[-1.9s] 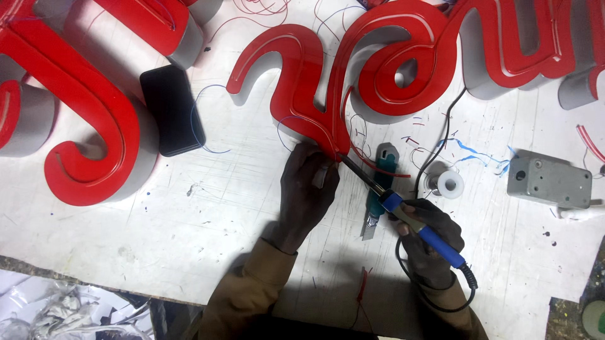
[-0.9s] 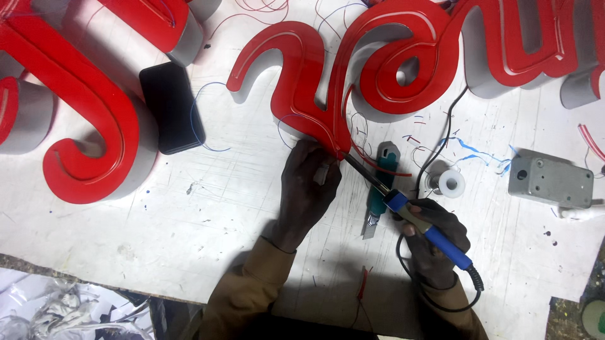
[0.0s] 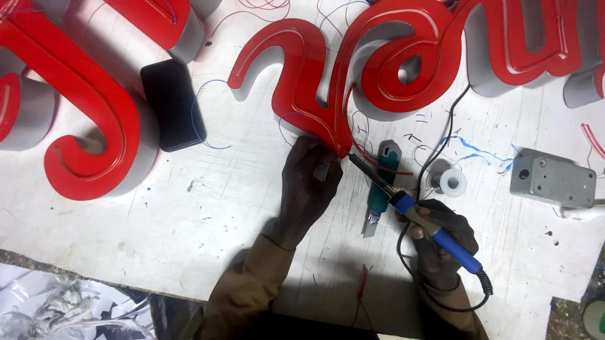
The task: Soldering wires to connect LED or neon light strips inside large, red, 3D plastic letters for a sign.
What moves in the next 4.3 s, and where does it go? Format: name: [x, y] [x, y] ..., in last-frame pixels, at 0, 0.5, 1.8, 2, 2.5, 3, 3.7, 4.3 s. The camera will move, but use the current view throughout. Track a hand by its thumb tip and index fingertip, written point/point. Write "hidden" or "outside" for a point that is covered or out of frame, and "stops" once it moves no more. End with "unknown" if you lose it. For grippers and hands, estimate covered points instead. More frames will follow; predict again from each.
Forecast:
blue-handled soldering iron: [413, 212] [427, 207] [478, 195] [478, 196] [485, 197] [489, 195] [495, 191] [436, 194]
teal utility knife: [381, 188] [381, 188] [397, 186] [399, 183] [391, 205] [391, 205] [419, 203] [399, 222]
short thin red wire: hidden hidden hidden hidden hidden hidden [438, 203] [413, 216]
left hand: [343, 160]/[338, 148] [338, 158]/[335, 161] [413, 199]/[410, 161] [397, 202]/[415, 165] [386, 182]/[388, 165] [408, 174]/[406, 168] [411, 225]/[410, 232] [434, 210]/[445, 205]
right hand: [418, 228]/[428, 213] [436, 229]/[448, 214] [494, 218]/[492, 197] [492, 220]/[489, 199] [500, 223]/[499, 199] [492, 225]/[494, 199] [464, 211]/[484, 206] [416, 212]/[429, 212]

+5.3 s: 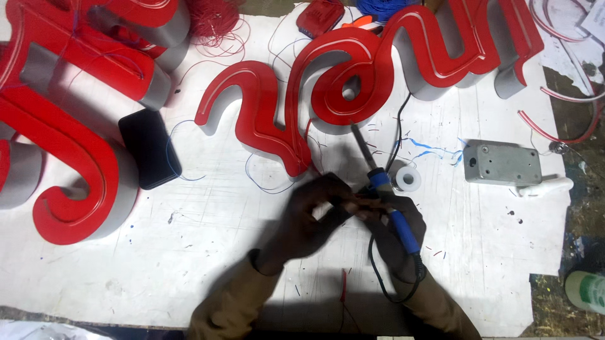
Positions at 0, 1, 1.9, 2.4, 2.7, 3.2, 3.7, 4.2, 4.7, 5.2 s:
blue-handled soldering iron: [385, 188] [407, 179] [397, 179] [361, 165] [349, 163] [364, 157] [363, 156] [404, 164] stops
curved red neon strip: [314, 166] [314, 166] [314, 166] [316, 176] [316, 174] [320, 177] stops
short thin red wire: [355, 204] [314, 200] [316, 192] hidden hidden hidden hidden [316, 191] stops
left hand: [353, 204]/[353, 202] [303, 183]/[301, 187] [307, 166]/[307, 169] [314, 177]/[312, 183] [319, 182]/[315, 187] [318, 183]/[315, 187] [314, 173]/[311, 176] [310, 163]/[309, 166] stops
right hand: [362, 212]/[368, 202] [438, 185]/[424, 175] [424, 184]/[409, 176] [339, 198]/[341, 187] [333, 194]/[339, 183] [347, 186]/[348, 182] [352, 186]/[351, 172] [440, 161]/[417, 160] [430, 156]/[409, 158] [434, 158]/[410, 159]

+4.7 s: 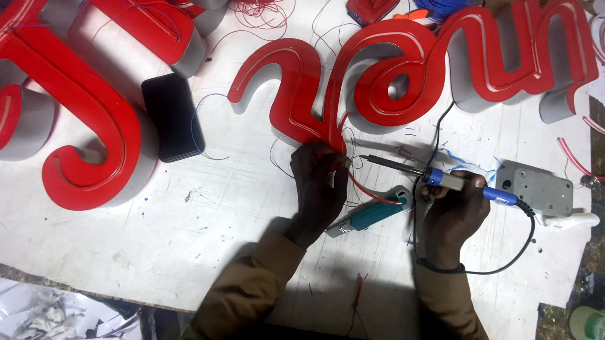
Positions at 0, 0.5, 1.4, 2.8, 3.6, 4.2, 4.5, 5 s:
blue-handled soldering iron: [442, 179] [444, 179] [446, 181] [446, 187] [424, 188] [444, 184] [444, 183] [439, 182]
short thin red wire: [349, 194] [350, 194] [350, 194] [328, 210] [331, 212] [332, 211] [338, 209] [343, 207]
left hand: [348, 162]/[345, 165] [348, 162]/[345, 162] [350, 163]/[347, 164] [323, 177]/[321, 179] [328, 177]/[326, 180] [323, 179]/[322, 183] [329, 172]/[328, 177] [328, 175]/[330, 181]
right hand: [483, 176]/[455, 173] [485, 178]/[454, 174] [488, 179]/[457, 174] [489, 185]/[459, 179] [463, 186]/[436, 178] [486, 189]/[458, 178] [484, 188]/[459, 177] [473, 184]/[454, 174]

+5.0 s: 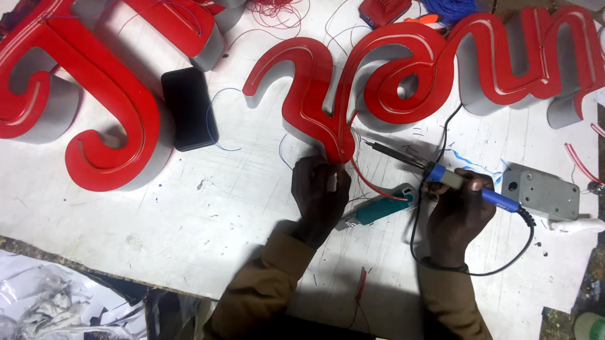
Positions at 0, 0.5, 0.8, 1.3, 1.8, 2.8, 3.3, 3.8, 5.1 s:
blue-handled soldering iron: [445, 177] [440, 166] [439, 168] [466, 144] [473, 149] [460, 157] [458, 159] [458, 160] [435, 185]
short thin red wire: [350, 199] [352, 199] [353, 198] [356, 198] hidden hidden hidden [352, 236] [351, 202]
left hand: [337, 168]/[338, 173] [338, 166]/[336, 170] [337, 166]/[335, 168] [345, 170]/[347, 163] [401, 167]/[394, 164] [341, 165]/[339, 167] [338, 178]/[342, 168] [343, 175]/[342, 172] [343, 172]/[340, 180]
right hand: [479, 178]/[460, 170] [469, 164]/[461, 168] [467, 166]/[462, 170] [475, 176]/[473, 154] [488, 183]/[482, 156] [477, 191]/[469, 165] [472, 188]/[462, 161] [474, 192]/[464, 165] [462, 202]/[450, 182]

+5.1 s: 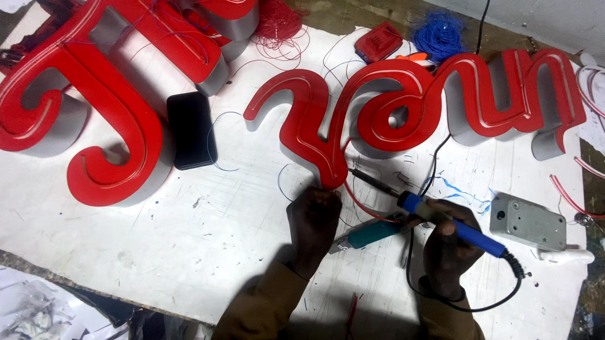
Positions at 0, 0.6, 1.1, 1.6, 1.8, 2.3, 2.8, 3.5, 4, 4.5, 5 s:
blue-handled soldering iron: [423, 209] [415, 214] [408, 213] [408, 214] [406, 214] [404, 213] [404, 215] [400, 219] [400, 219] stops
short thin red wire: [342, 223] [339, 224] [336, 224] [335, 224] [335, 224] [333, 224] [333, 223] stops
left hand: [336, 194]/[333, 202] [335, 194]/[328, 202] [335, 192]/[328, 201] [332, 192]/[326, 201] [331, 190]/[323, 202] [333, 191]/[324, 199] [333, 191]/[327, 197] [332, 192]/[324, 198] stops
right hand: [447, 226]/[437, 207] [433, 223]/[429, 214] [425, 224]/[424, 214] [424, 224]/[421, 215] [423, 225]/[421, 214] [421, 223]/[419, 213] [419, 226]/[418, 216] [410, 231]/[412, 221] [409, 231]/[408, 223] [413, 232]/[411, 221] [415, 230]/[416, 219]

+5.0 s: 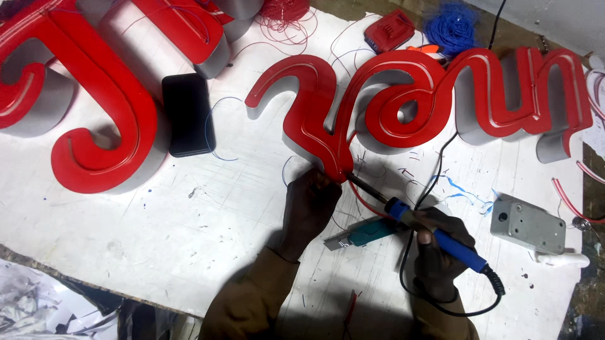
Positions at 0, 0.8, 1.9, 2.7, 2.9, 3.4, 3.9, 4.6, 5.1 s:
blue-handled soldering iron: [412, 218] [414, 218] [417, 217] [424, 215] [426, 213] [434, 211] [453, 205] [459, 197] [465, 197]
short thin red wire: [335, 220] [336, 220] [336, 221] [340, 209] [340, 209] [340, 209] [340, 209] [340, 209] hidden
left hand: [336, 187]/[326, 194] [338, 186]/[330, 192] [338, 186]/[328, 193] [340, 180]/[335, 184] [334, 158]/[339, 158] [336, 161]/[331, 163] [342, 165]/[347, 146] [335, 167]/[352, 162] [349, 200]/[353, 204]
right hand: [423, 231]/[424, 220] [426, 231]/[426, 218] [431, 233]/[433, 218] [439, 231]/[438, 217] [440, 228]/[440, 216] [449, 227]/[449, 212] [471, 219]/[469, 208] [473, 215]/[477, 204] [478, 213]/[476, 199]

